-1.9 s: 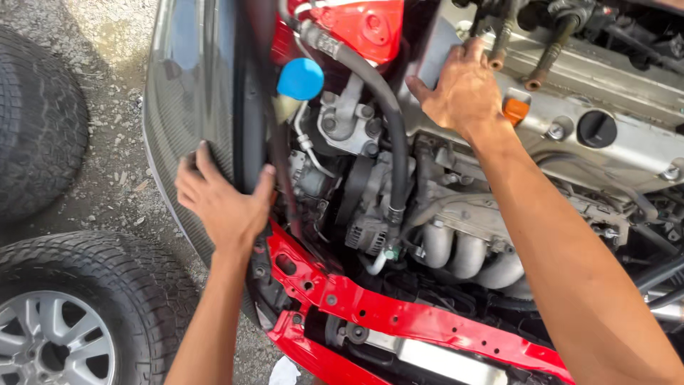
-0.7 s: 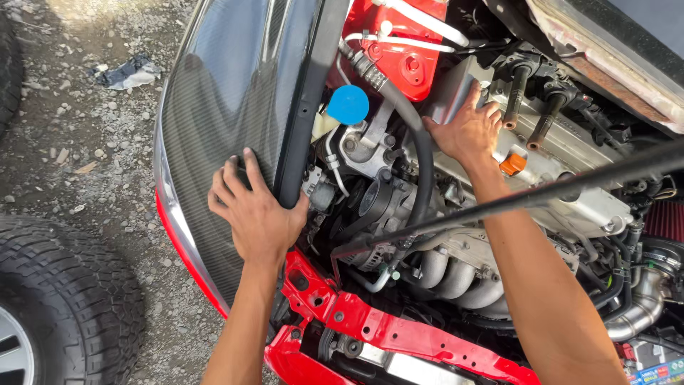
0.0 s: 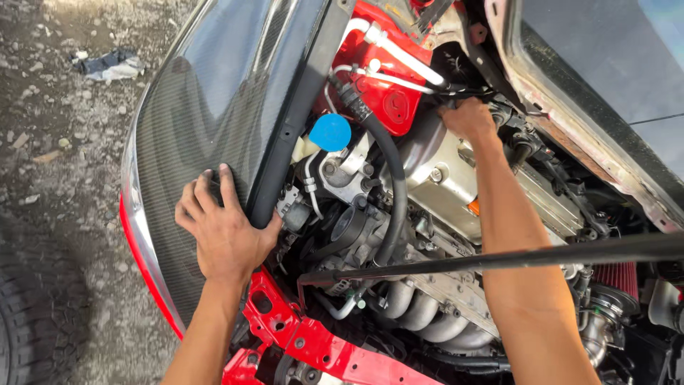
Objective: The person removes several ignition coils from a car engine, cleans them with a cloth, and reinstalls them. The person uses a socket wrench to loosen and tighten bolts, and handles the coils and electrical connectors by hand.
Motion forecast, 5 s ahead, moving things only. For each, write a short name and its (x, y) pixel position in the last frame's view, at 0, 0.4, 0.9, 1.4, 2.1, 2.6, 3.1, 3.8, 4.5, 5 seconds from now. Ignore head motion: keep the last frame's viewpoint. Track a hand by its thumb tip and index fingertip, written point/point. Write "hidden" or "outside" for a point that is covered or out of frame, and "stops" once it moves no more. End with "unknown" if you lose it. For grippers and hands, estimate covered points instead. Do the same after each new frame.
left hand: (276, 212)/(220, 167) (270, 207)/(216, 164) (223, 197)/(168, 164) (220, 180)/(196, 192) (250, 195)/(199, 153) unknown
right hand: (436, 107)/(456, 110) (531, 177)/(533, 169) (541, 301)/(548, 295) (487, 307)/(511, 294) (487, 304)/(513, 295) outside outside outside outside outside

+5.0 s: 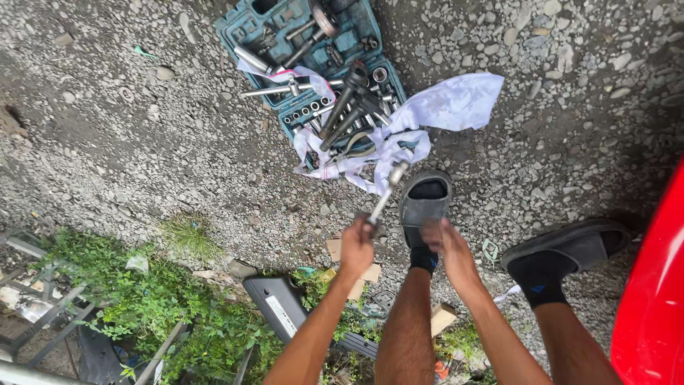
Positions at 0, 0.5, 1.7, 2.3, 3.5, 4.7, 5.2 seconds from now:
chrome ratchet wrench: (386, 195) (476, 217) (472, 238) (533, 245) hidden hidden hidden
left hand: (369, 216)/(378, 216) (400, 143)/(405, 122) (402, 95)/(397, 89) (450, 207)/(439, 189) unknown
right hand: (443, 219)/(427, 218) (485, 185)/(463, 212) (470, 209)/(453, 236) (518, 222)/(514, 245) unknown

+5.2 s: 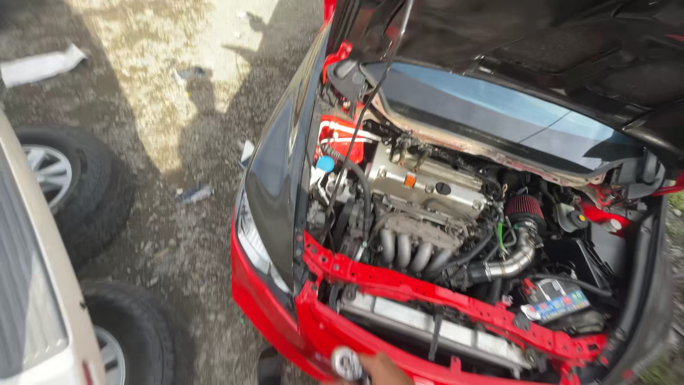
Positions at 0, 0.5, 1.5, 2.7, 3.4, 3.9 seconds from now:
chrome ratchet wrench: (348, 367) (396, 362) (414, 331) (417, 221) (404, 173) (396, 145)
long chrome socket: hidden (365, 324) (391, 292) (393, 212) hidden hidden
left hand: (349, 360)/(349, 364) (356, 324)/(358, 315) (382, 292)/(381, 285) (316, 225)/(318, 221) (399, 159)/(405, 153) (402, 152)/(406, 155)
right hand: outside/(353, 379) (413, 335)/(398, 374) (423, 298)/(417, 338) (406, 212)/(416, 225) (394, 152)/(399, 151) (384, 157)/(398, 154)

